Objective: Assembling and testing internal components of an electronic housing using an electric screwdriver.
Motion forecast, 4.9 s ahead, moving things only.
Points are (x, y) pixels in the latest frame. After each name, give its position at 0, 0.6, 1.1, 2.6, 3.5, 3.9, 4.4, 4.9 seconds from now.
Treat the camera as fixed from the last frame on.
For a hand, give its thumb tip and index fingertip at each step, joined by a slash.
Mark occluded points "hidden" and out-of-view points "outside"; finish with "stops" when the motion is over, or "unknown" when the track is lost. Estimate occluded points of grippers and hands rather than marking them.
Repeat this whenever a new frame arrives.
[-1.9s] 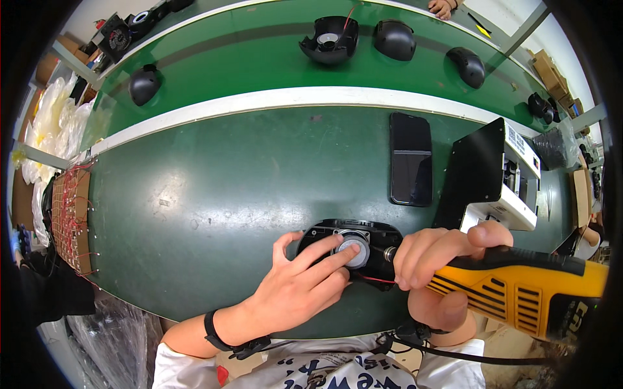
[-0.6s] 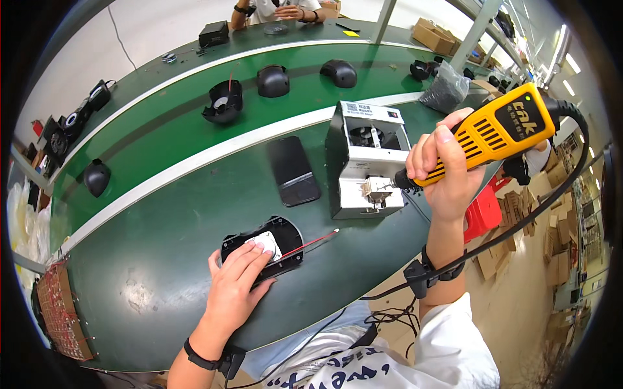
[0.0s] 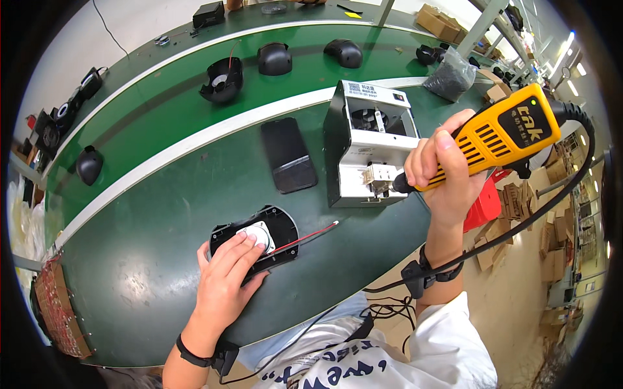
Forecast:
yellow electric screwdriver: (484, 142) (278, 167) (181, 198) (177, 210) (438, 78) (538, 110) (433, 97) (405, 199)
black plastic housing: (255, 242) (265, 240) (266, 242) (261, 244) (255, 236) (246, 234) (249, 228) (248, 227)
left hand: (260, 276)/(261, 248) (267, 271)/(269, 248) (269, 272)/(271, 256) (268, 275)/(266, 256) (264, 266)/(262, 238) (258, 265)/(251, 235) (259, 256)/(247, 230) (256, 248)/(243, 222)
right hand: (438, 132)/(442, 128) (299, 148)/(247, 77) (167, 214)/(185, 155) (176, 224)/(184, 184) (300, 131)/(307, 64) (483, 57)/(502, 46) (396, 104)/(404, 86) (374, 213)/(380, 196)

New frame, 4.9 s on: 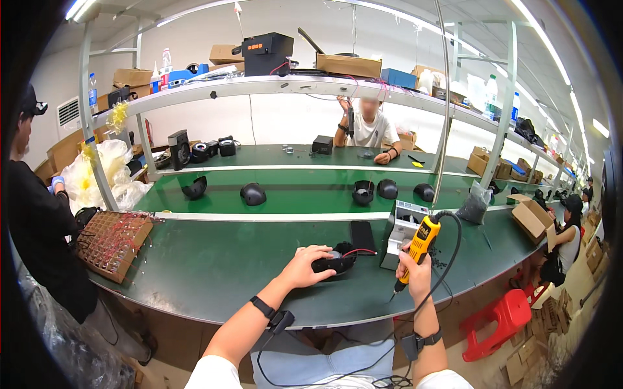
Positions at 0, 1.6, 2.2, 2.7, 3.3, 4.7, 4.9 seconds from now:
yellow electric screwdriver: (418, 249) (440, 207) (372, 214) (365, 221) (359, 222) (416, 210) (397, 220)
black plastic housing: (334, 260) (336, 263) (344, 272) (345, 272) (345, 271) (340, 251) (328, 217)
left hand: (333, 273)/(332, 257) (330, 280)/(336, 265) (335, 287)/(342, 271) (336, 286)/(343, 270) (339, 285)/(344, 269) (336, 268)/(338, 259) (326, 230)/(325, 223)
right hand: (401, 254)/(406, 248) (424, 212)/(426, 206) (370, 213)/(377, 206) (363, 222)/(371, 212) (354, 225)/(365, 216) (402, 210)/(404, 198) (379, 222)/(383, 212)

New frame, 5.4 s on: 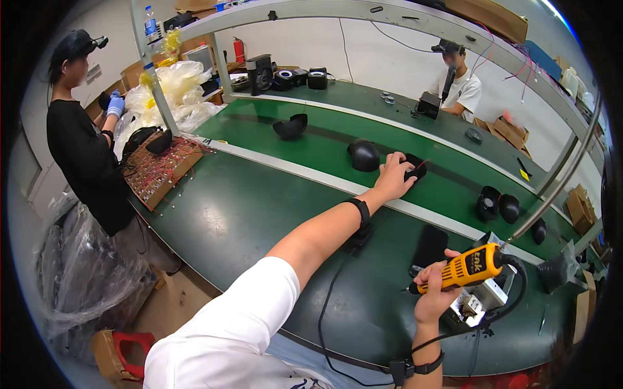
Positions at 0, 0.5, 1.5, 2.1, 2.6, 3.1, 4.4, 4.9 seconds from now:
yellow electric screwdriver: (460, 270) (461, 281) (492, 276) (454, 268) (452, 269) (446, 265) (473, 274) (481, 279)
black plastic housing: (411, 168) (442, 177) stops
black plastic housing: (290, 126) (301, 124) (383, 285) (377, 293) (377, 299) (377, 299) (387, 295) (379, 291)
small round speaker with red wire: hidden hidden (382, 286) (380, 294) (380, 297) (379, 297) (383, 290) (384, 238)
left hand: (412, 179)/(410, 169) (303, 128)/(281, 114) (361, 303)/(368, 287) (358, 310)/(373, 305) (357, 314)/(374, 304) (356, 315)/(373, 304) (383, 297)/(383, 281) (375, 232)/(385, 221)
right hand: (434, 266)/(447, 250) (433, 272)/(449, 259) (486, 274)/(487, 233) (432, 271)/(449, 248) (436, 278)/(454, 250) (428, 267)/(449, 240) (426, 270)/(441, 252) (447, 277)/(457, 255)

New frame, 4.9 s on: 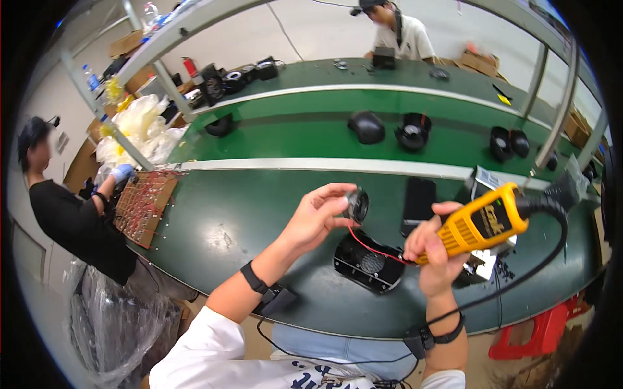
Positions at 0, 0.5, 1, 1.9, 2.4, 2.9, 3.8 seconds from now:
yellow electric screwdriver: (472, 226) (465, 227) (461, 233) (460, 234) (460, 238) stops
small round speaker with red wire: (357, 205) (317, 198) (313, 208) (312, 204) (308, 206) (309, 210) (311, 220)
left hand: (345, 203)/(354, 187) (296, 181)/(326, 176) (300, 192)/(327, 187) (292, 191)/(323, 181) (295, 193)/(320, 187) (296, 193)/(323, 194) (300, 199)/(325, 209)
right hand: (429, 233)/(436, 204) (430, 234)/(437, 203) (427, 240)/(437, 207) (427, 240)/(437, 208) (426, 242)/(439, 212) (419, 240)/(432, 212) (422, 246)/(435, 215)

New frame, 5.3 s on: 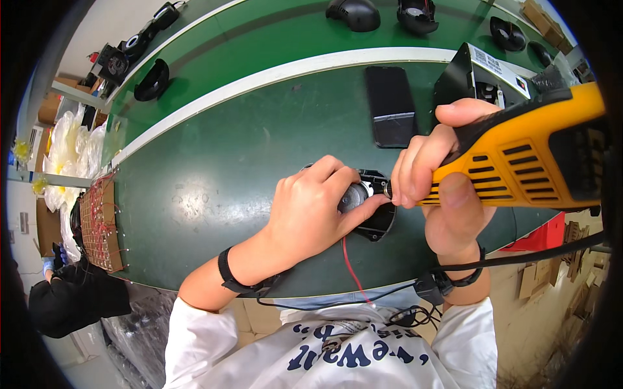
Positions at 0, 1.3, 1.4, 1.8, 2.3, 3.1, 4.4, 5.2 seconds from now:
yellow electric screwdriver: (511, 160) (443, 171) (439, 173) (450, 172) (448, 166) (463, 163) (486, 134) (489, 137)
black plastic housing: (362, 204) (348, 206) (350, 205) (348, 202) (347, 200) (341, 195) stops
small round speaker with red wire: (352, 197) (352, 203) (352, 202) (348, 200) (347, 197) (330, 190) stops
left hand: (370, 201)/(349, 185) (344, 237)/(342, 209) (346, 236)/(341, 204) (355, 219)/(347, 185) (354, 213)/(351, 186) (326, 208)/(329, 182) (333, 204)/(333, 176) (334, 204)/(332, 175)
right hand: (449, 175)/(442, 95) (398, 182)/(411, 100) (392, 175)/(406, 95) (408, 176)/(415, 94) (414, 195)/(410, 99) (404, 178)/(409, 101) (395, 170)/(395, 109) (397, 167)/(401, 101)

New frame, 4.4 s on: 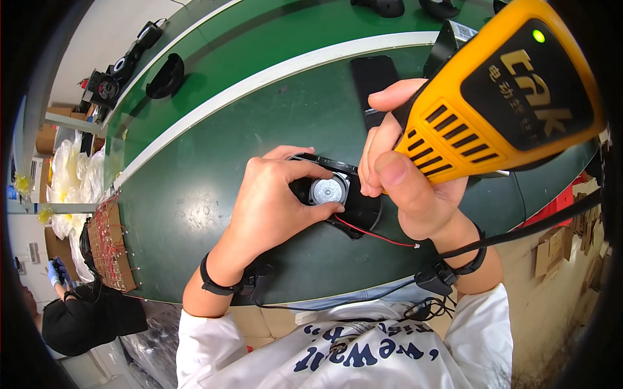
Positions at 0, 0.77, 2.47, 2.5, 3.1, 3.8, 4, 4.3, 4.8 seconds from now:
yellow electric screwdriver: (477, 112) (480, 114) (480, 109) (481, 108) (504, 133) (426, 155) (407, 151) (424, 162) (419, 163)
left hand: (331, 203)/(327, 175) (332, 203)/(326, 174) (334, 206)/(328, 177) (335, 208)/(328, 178) (325, 232)/(337, 199) (325, 234)/(332, 205) (322, 234)/(329, 205) (324, 235)/(331, 204) (319, 224)/(332, 205)
right hand: (379, 164)/(375, 98) (381, 161)/(380, 88) (378, 153)/(377, 88) (377, 152)/(377, 87) (432, 154)/(414, 75) (387, 234)/(407, 111) (393, 227)/(409, 98) (425, 230)/(436, 94) (420, 232)/(441, 100)

